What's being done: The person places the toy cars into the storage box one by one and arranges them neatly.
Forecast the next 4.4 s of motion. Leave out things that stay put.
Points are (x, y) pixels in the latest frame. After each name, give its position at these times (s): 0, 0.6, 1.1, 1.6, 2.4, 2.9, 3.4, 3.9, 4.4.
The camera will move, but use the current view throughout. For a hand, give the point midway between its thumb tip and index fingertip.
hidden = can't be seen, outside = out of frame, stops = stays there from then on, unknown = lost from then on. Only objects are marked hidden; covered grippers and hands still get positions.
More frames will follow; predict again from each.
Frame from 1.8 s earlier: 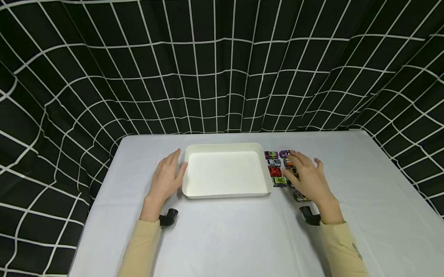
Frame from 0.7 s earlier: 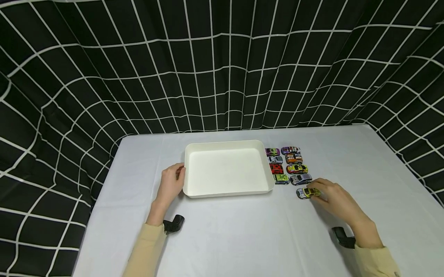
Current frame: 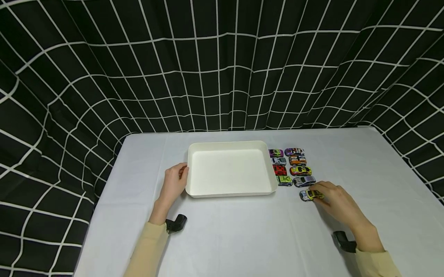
yellow and white toy car: (311, 195) (311, 194) (308, 188) (302, 180) (287, 173) (274, 166) (265, 162) (254, 159) (246, 157)
right hand: (316, 196) (317, 195) (313, 190) (305, 182) (291, 174) (280, 167) (270, 163) (259, 160) (250, 158)

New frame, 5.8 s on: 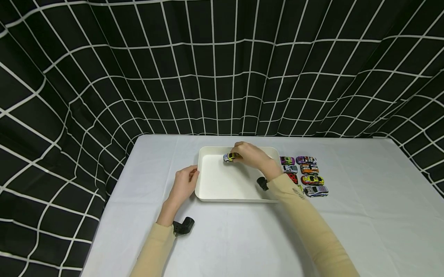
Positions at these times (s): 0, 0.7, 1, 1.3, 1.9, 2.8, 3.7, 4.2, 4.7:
yellow and white toy car: (232, 158) (221, 158) (218, 158) (215, 158) stops
right hand: (237, 160) (226, 160) (223, 160) (220, 160) (216, 158) (219, 153) (250, 155) (267, 158) (286, 163)

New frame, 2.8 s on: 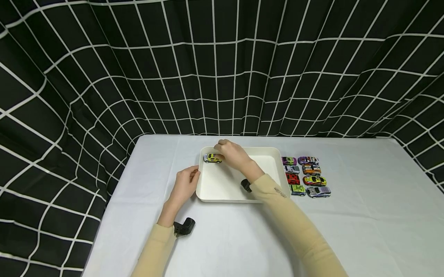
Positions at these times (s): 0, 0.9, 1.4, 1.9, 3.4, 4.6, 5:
right hand: (220, 154) (251, 156) (269, 158) (288, 164) (322, 190) stops

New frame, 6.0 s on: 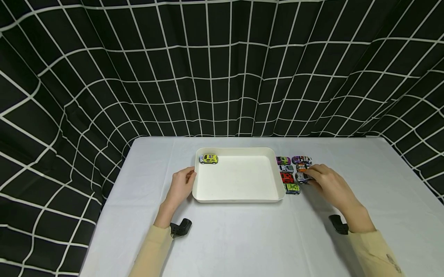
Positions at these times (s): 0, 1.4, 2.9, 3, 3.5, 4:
silver and purple toy car: (306, 177) (278, 164) (244, 163) (242, 163) (232, 162) (225, 163)
right hand: (312, 177) (284, 165) (249, 163) (247, 164) (237, 163) (229, 164)

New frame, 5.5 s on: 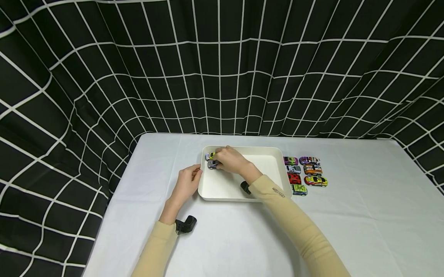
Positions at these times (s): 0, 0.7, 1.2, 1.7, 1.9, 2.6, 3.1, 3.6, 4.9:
right hand: (220, 166) (216, 166) (221, 164) (236, 162) (244, 163) (273, 166) (292, 171) (310, 176) (322, 180)

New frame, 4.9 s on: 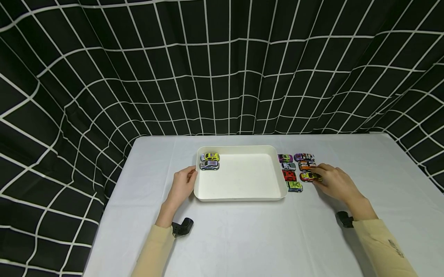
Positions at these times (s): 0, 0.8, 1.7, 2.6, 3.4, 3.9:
yellow and red toy car: (311, 176) (311, 175) (304, 168) (284, 162) (259, 163) (246, 165)
right hand: (316, 176) (317, 176) (310, 169) (291, 163) (266, 164) (255, 166)

